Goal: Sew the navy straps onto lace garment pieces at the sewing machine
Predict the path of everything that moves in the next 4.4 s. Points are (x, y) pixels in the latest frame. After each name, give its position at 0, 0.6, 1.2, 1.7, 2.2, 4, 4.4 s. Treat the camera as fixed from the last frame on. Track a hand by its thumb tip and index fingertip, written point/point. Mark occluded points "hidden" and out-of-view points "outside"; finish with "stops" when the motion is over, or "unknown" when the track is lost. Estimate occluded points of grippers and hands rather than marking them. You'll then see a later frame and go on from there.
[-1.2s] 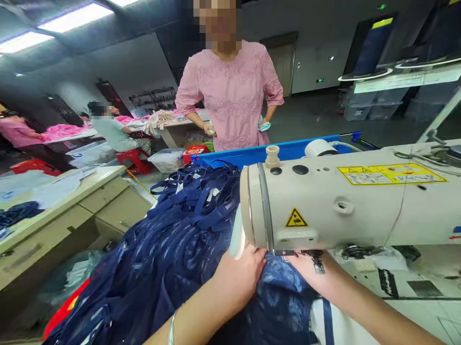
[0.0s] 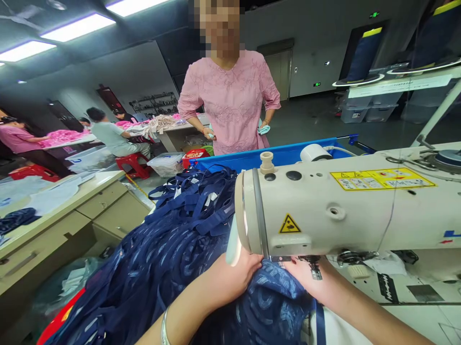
navy lace garment piece with straps: (274, 302) (274, 302) (273, 300) (273, 298) (273, 299) (265, 307) (267, 306)
left hand: (259, 264)/(259, 267) (259, 265)/(259, 268) (261, 263)/(264, 266) (260, 262)/(268, 262) (261, 263)/(270, 256) (261, 262)/(274, 254) (261, 261)/(274, 255)
right hand: (290, 260)/(279, 253) (290, 258)/(279, 253) (285, 257)/(280, 255) (286, 255)/(281, 259) (286, 251)/(283, 260) unknown

